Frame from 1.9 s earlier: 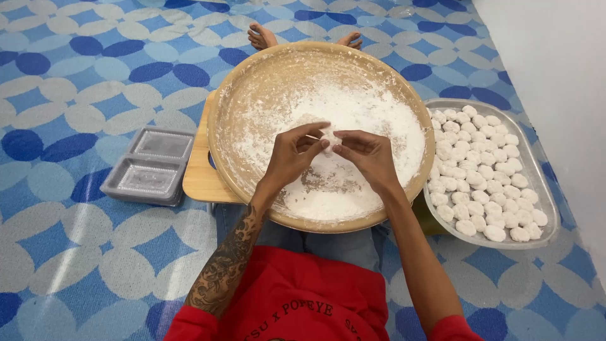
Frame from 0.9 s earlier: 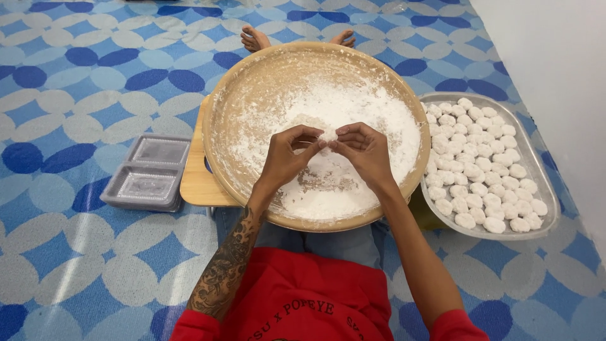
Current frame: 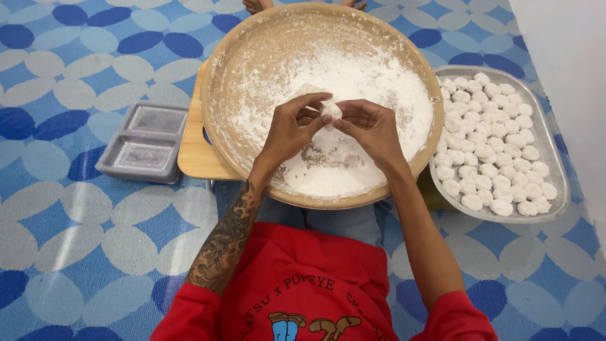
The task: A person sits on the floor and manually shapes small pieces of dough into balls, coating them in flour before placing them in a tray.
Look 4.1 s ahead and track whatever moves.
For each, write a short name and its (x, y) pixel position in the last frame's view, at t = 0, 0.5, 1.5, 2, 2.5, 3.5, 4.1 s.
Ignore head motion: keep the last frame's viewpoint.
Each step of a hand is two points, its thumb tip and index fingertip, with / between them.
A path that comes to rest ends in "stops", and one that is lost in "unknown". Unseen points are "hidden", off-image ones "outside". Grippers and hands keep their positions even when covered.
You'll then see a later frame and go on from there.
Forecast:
left hand: (331, 118)/(329, 97) (334, 118)/(334, 105) (331, 120)/(331, 107) (330, 119)/(330, 103) (331, 122)/(329, 111) (333, 112)/(333, 98) (337, 105)/(336, 95)
right hand: (332, 123)/(337, 105) (330, 122)/(336, 107) (334, 122)/(343, 108) (331, 124)/(337, 107) (335, 120)/(344, 107) (327, 114)/(339, 102) (339, 103)/(346, 98)

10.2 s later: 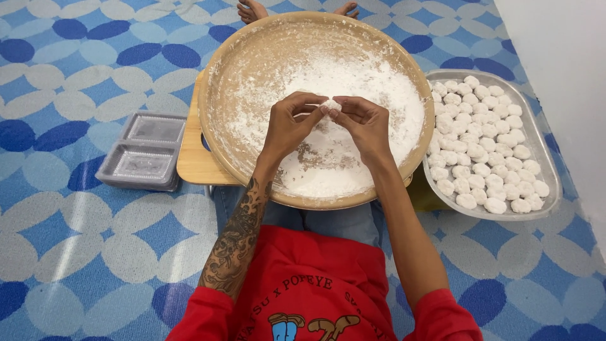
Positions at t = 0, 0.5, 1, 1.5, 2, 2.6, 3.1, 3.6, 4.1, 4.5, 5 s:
small floured dough ball: (330, 105) (331, 102) (330, 105) (334, 105) (332, 106) (330, 106) (332, 106) (385, 96) (467, 150) (458, 165) hidden
left hand: (328, 107)/(328, 95) (327, 109)/(326, 96) (326, 107)/(327, 97) (329, 108)/(329, 99) (328, 110)/(327, 96) (328, 110)/(328, 98) (329, 111)/(328, 98) (383, 98)/(383, 84) (459, 153)/(464, 145) (444, 164)/(449, 158) (412, 134)/(419, 126)
right hand: (325, 111)/(334, 98) (330, 110)/(339, 96) (328, 110)/(335, 99) (331, 108)/(342, 94) (331, 109)/(341, 101) (326, 112)/(335, 98) (329, 110)/(339, 98) (383, 97)/(394, 87) (467, 152)/(473, 145) (460, 172)/(464, 162) (431, 130)/(437, 121)

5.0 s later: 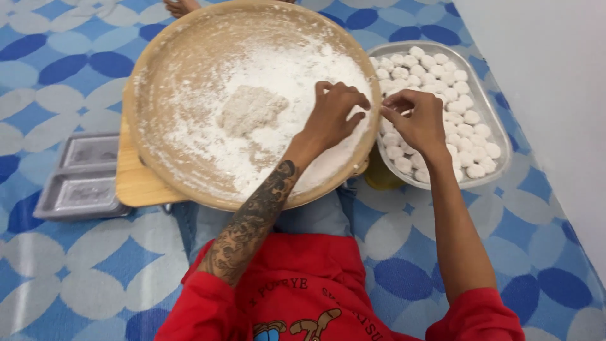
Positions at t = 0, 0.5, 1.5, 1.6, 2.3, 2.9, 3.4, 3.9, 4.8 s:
small floured dough piece: hidden hidden (281, 105) (288, 105) (282, 107) (282, 105) (314, 99) (302, 112) (306, 116)
left hand: (361, 117)/(366, 109) (263, 118)/(262, 96) (264, 122)/(262, 102) stops
right hand: (379, 111)/(384, 101) (281, 116)/(273, 93) (275, 111)/(275, 103) (282, 111)/(282, 103) (275, 113)/(271, 105) (273, 115)/(273, 100) (296, 112)/(301, 102) (294, 124)/(298, 100) (295, 120)/(294, 114)

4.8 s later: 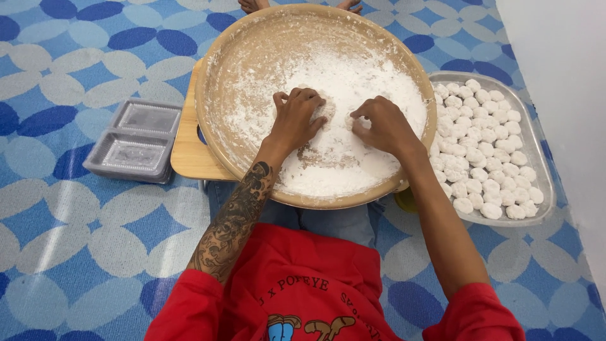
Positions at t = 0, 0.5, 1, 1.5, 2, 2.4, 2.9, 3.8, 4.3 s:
small floured dough piece: (364, 122) (354, 123) (363, 124) (364, 123) (388, 126) (395, 123) (395, 127) stops
left hand: (323, 120)/(323, 103) (327, 113)/(323, 102) (325, 104)/(321, 99) (325, 106)/(322, 98) (322, 108)/(321, 101) stops
right hand: (352, 124)/(352, 118) (353, 119)/(355, 115) (355, 127)/(352, 117) (363, 120)/(363, 117) (397, 126)/(394, 122) (386, 126)/(396, 110) (395, 132)/(397, 119) (393, 126)/(392, 122) (389, 130)/(389, 125)

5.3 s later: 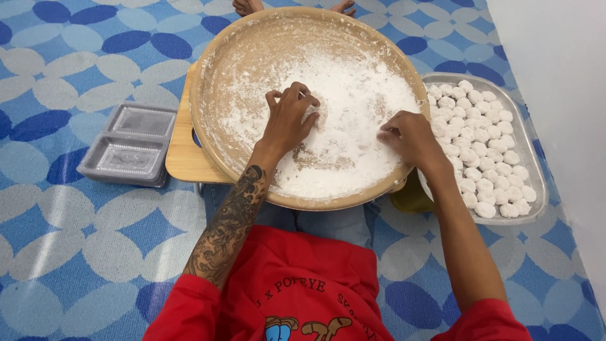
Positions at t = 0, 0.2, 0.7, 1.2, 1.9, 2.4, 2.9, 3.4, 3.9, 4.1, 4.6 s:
small floured dough piece: (384, 134) (384, 128) (386, 129) (384, 135) (381, 128) (377, 133) (350, 113) (335, 103) (331, 99) stops
left hand: (314, 116)/(316, 107) (314, 116)/(316, 107) (314, 116)/(316, 108) (313, 115)/(315, 107) (314, 116)/(316, 108) (314, 116)/(315, 107) (325, 107)/(328, 98) (332, 106)/(333, 95) (330, 105)/(328, 92) (333, 104)/(331, 92) (329, 100)/(329, 90)
right hand: (382, 137)/(381, 130) (383, 134)/(385, 123) (381, 137)/(381, 127) (381, 138)/(379, 131) (376, 136)/(373, 122) (375, 138)/(374, 128) (351, 119)/(352, 103) (332, 111)/(337, 97) (332, 101)/(338, 90) stops

